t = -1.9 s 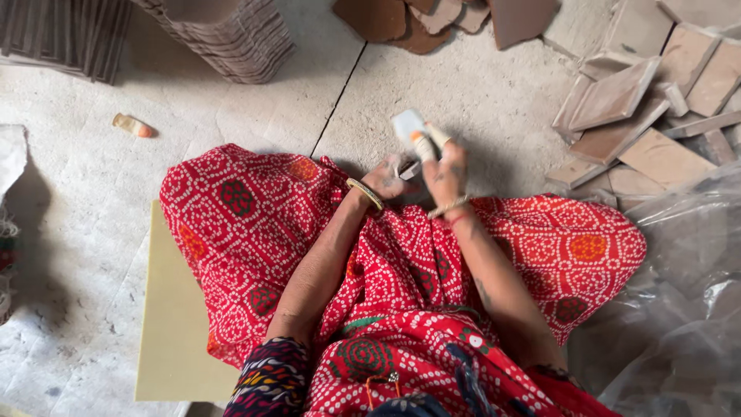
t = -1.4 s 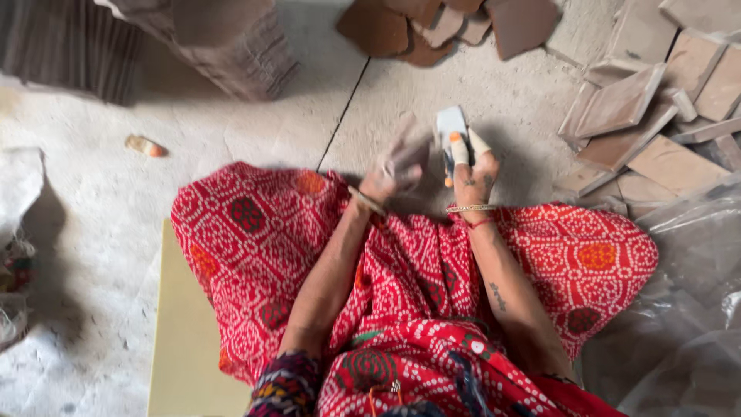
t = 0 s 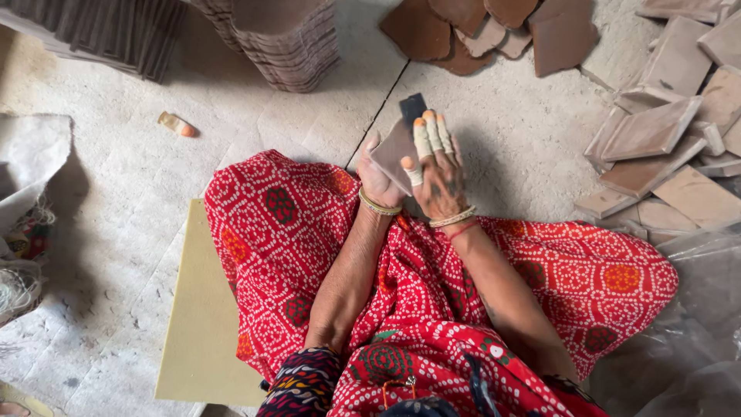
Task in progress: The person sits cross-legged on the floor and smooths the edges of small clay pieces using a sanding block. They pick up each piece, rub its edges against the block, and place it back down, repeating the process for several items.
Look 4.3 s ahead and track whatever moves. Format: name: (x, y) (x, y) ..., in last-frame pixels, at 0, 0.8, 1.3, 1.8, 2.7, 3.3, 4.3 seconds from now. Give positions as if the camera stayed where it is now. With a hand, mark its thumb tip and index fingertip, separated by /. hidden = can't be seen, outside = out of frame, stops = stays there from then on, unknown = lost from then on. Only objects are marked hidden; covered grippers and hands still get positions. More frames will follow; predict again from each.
small black-and-white sanding block: (417, 119) (389, 145) (417, 128) (496, 126) (448, 121) (448, 148) (429, 145)
dusty gray-brown arch-shaped clay tile: (401, 153) (401, 138) (406, 172) (443, 144) (438, 137) (447, 132) (464, 115)
left hand: (374, 129)/(410, 115) (368, 142)/(402, 106) (387, 131)/(428, 133) (406, 114)/(401, 97) (417, 171)/(422, 115) (421, 174)/(422, 119) (437, 131)/(484, 105)
right hand: (399, 172)/(413, 134) (395, 175)/(404, 141) (414, 158)/(428, 128) (502, 143)/(504, 129) (423, 168)/(448, 133) (432, 179)/(445, 146) (442, 177)/(435, 159)

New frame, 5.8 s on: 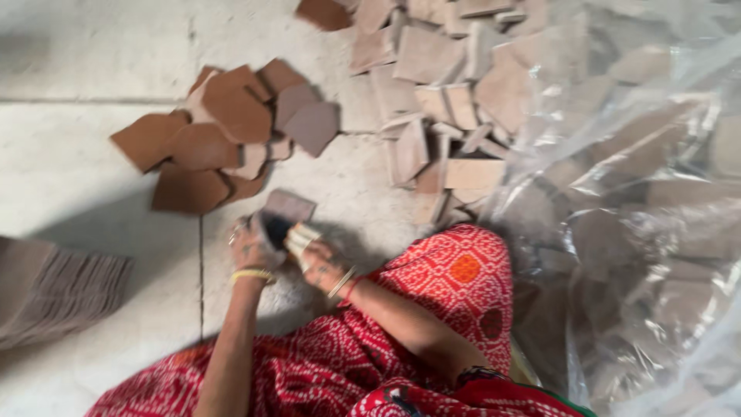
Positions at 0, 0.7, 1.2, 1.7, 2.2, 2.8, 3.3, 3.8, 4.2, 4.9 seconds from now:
small black-and-white sanding block: (279, 231) (271, 251) (277, 243) (289, 211) (291, 229) (295, 267) (295, 267) (295, 267) (295, 267) (280, 270)
dusty gray-brown arch-shaped clay tile: (286, 215) (281, 236) (286, 229) (280, 232) (287, 227) (284, 227) (285, 218) (68, 234) outside (2, 265)
left hand: (285, 252)/(257, 209) (288, 274)/(229, 245) (296, 274)/(237, 246) (288, 276)/(251, 233) (264, 269)/(251, 246) (169, 301)/(157, 287) (210, 272)/(193, 256) (7, 346)/outside (4, 324)/outside outside
right hand: (294, 255)/(282, 239) (279, 290)/(276, 254) (287, 279)/(281, 245) (297, 264)/(299, 231) (298, 277)/(295, 244) (298, 236)/(308, 220) (281, 198)/(286, 184) (67, 203)/(78, 194) (3, 255)/(17, 223) (269, 279)/(268, 257)

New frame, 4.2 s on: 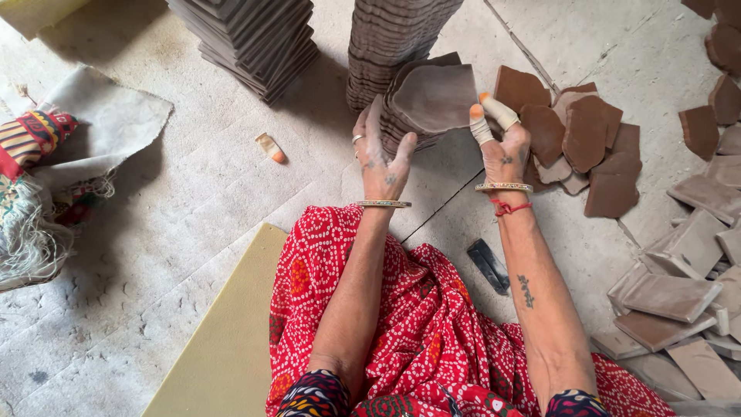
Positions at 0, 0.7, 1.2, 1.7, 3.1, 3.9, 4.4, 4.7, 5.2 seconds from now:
small black-and-white sanding block: (490, 266) (479, 259) (481, 275) (485, 277) (529, 281) (507, 281) (499, 273) (487, 271) (487, 274)
dusty gray-brown arch-shaped clay tile: (437, 97) (432, 112) stops
reddish-brown arch-shaped clay tile: (501, 151) (501, 151) (501, 151) (501, 151) (485, 253) (489, 248) (502, 252) (500, 255) (506, 256)
left hand: (415, 136)/(378, 99) (384, 131)/(384, 124) (475, 241)/(483, 236) (469, 275)/(481, 259) (512, 240)/(513, 232) (481, 268)/(474, 236) (469, 275)/(496, 232) (456, 274)/(477, 223) (459, 277)/(481, 227)
right hand: (475, 109)/(482, 95) (479, 259)/(492, 246) (480, 291)/(499, 273) (497, 296)/(506, 278) (538, 288)/(542, 280) (511, 298)/(519, 278) (499, 295)/(508, 276) (486, 299)/(490, 281) (483, 301)/(492, 286)

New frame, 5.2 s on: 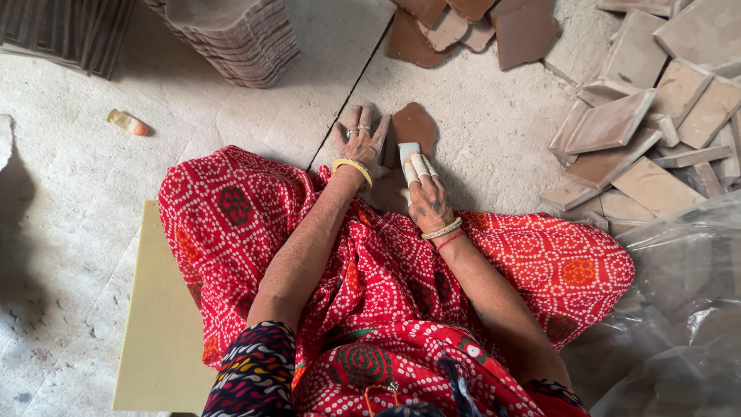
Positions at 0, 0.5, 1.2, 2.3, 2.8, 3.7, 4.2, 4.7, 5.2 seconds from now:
small black-and-white sanding block: (411, 162) (425, 174) (413, 160) (418, 117) (402, 131) (411, 159) (424, 149) (428, 161) (414, 150)
left hand: (383, 176)/(386, 116) (410, 181)/(409, 164) (389, 177)/(384, 115) (391, 163)/(391, 111) (384, 161)/(378, 98) (398, 149)/(401, 138) (396, 163)/(389, 104) (415, 162)/(416, 129) (404, 141)/(402, 123)
right hand: (410, 191)/(412, 172) (423, 181)/(434, 158) (415, 184)/(408, 161) (416, 148)/(408, 126) (406, 143)/(396, 126) (408, 173)/(428, 149) (427, 171)/(427, 156) (427, 167)/(432, 146) (410, 175)/(416, 156)

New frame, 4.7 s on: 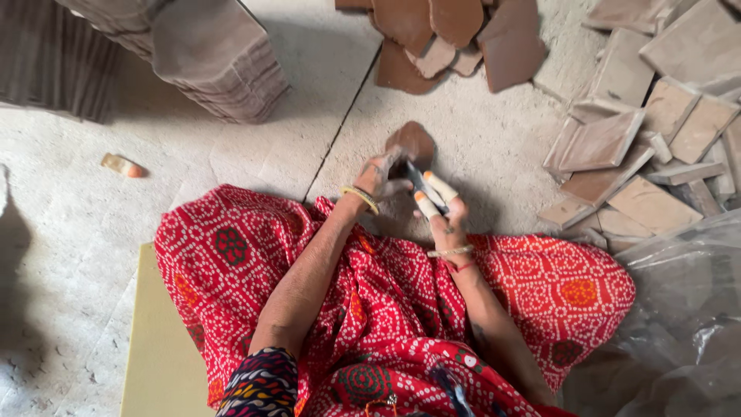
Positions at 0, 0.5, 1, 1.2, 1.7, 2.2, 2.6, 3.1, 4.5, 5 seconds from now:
small black-and-white sanding block: (425, 189) (410, 178) (405, 174) (405, 168) (406, 151) (411, 131) (421, 161) (423, 156) (407, 131) (399, 151)
reddish-brown arch-shaped clay tile: (410, 151) (410, 151) (409, 153) (410, 151) (409, 151) (407, 145) (410, 150) (410, 149) (407, 147) (424, 131)
left hand: (412, 189)/(411, 156) (400, 169)/(397, 151) (384, 189)/(384, 133) (381, 189)/(386, 135) (381, 189)/(384, 135) (385, 190)/(385, 130) (389, 191)/(385, 131) (388, 191)/(387, 134) (380, 183)/(369, 120) (387, 189)/(375, 121)
right hand: (424, 196)/(429, 174) (408, 203)/(413, 185) (388, 205)/(404, 176) (386, 192)/(401, 163) (388, 186)/(400, 154) (390, 169)/(408, 141) (399, 184)/(419, 156) (416, 178)/(404, 164) (404, 175)/(395, 170) (397, 173)/(396, 148)

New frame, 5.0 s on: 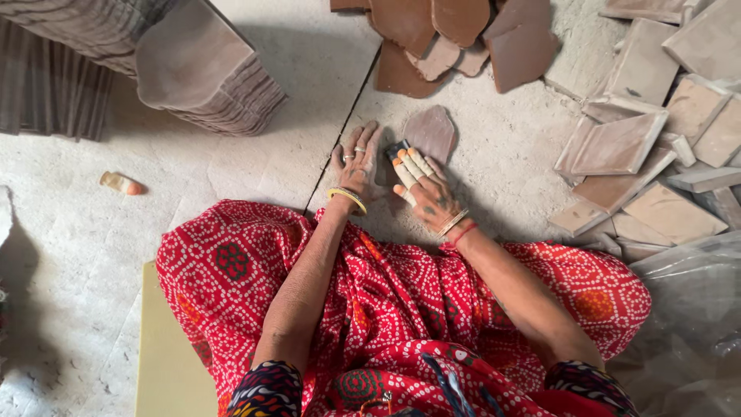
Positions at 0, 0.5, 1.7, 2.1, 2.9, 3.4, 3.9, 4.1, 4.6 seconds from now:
small black-and-white sanding block: (402, 158) (420, 162) (425, 182) (426, 190) (411, 163) (397, 164) (417, 131) (413, 133) (402, 142)
reddish-brown arch-shaped clay tile: (427, 137) (424, 148) (411, 171) (411, 169) (413, 161) (415, 154) (413, 160) (410, 160) (418, 151)
left hand: (391, 196)/(376, 127) (401, 186)/(415, 117) (392, 210)/(385, 139) (391, 207)/(385, 140) (392, 206)/(369, 135) (390, 200)/(369, 131) (399, 198)/(378, 135) (398, 196)/(373, 135) (392, 195)/(369, 136)
right hand: (401, 181)/(398, 155) (417, 192)/(414, 170) (415, 194)/(422, 169) (414, 195)/(421, 172) (413, 205)/(406, 195) (403, 184)/(401, 167) (421, 175)/(413, 165) (399, 160)/(400, 136) (405, 160)/(406, 156)

